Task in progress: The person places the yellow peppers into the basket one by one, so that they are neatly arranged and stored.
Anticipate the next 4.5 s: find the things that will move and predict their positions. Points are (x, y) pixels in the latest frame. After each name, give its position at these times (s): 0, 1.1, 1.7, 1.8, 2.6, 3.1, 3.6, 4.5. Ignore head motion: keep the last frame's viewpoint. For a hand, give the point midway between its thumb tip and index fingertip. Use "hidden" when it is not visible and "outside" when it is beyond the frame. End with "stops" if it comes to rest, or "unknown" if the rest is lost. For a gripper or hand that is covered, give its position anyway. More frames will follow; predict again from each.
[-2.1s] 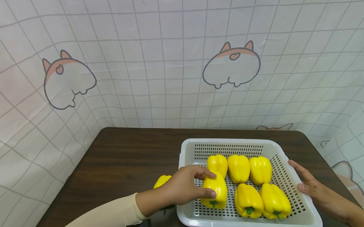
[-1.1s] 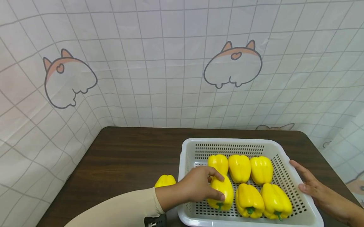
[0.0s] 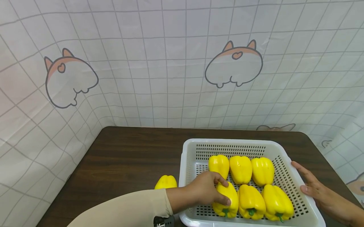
yellow bell pepper: (166, 183) (166, 183) (166, 183) (166, 183) (166, 183) (166, 183) (166, 191) (166, 190)
left hand: (226, 192) (223, 188) (202, 172) (198, 171) (173, 169) (165, 173) (165, 181) (164, 182)

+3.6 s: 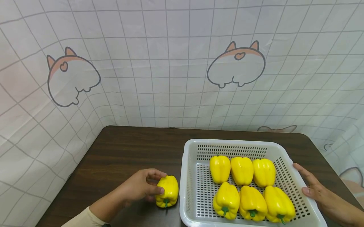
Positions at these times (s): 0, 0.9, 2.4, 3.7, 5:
yellow bell pepper: (167, 191) (168, 190) (177, 165) (205, 164) (212, 176)
left hand: (166, 181) (165, 182) (170, 162) (194, 166) (206, 176)

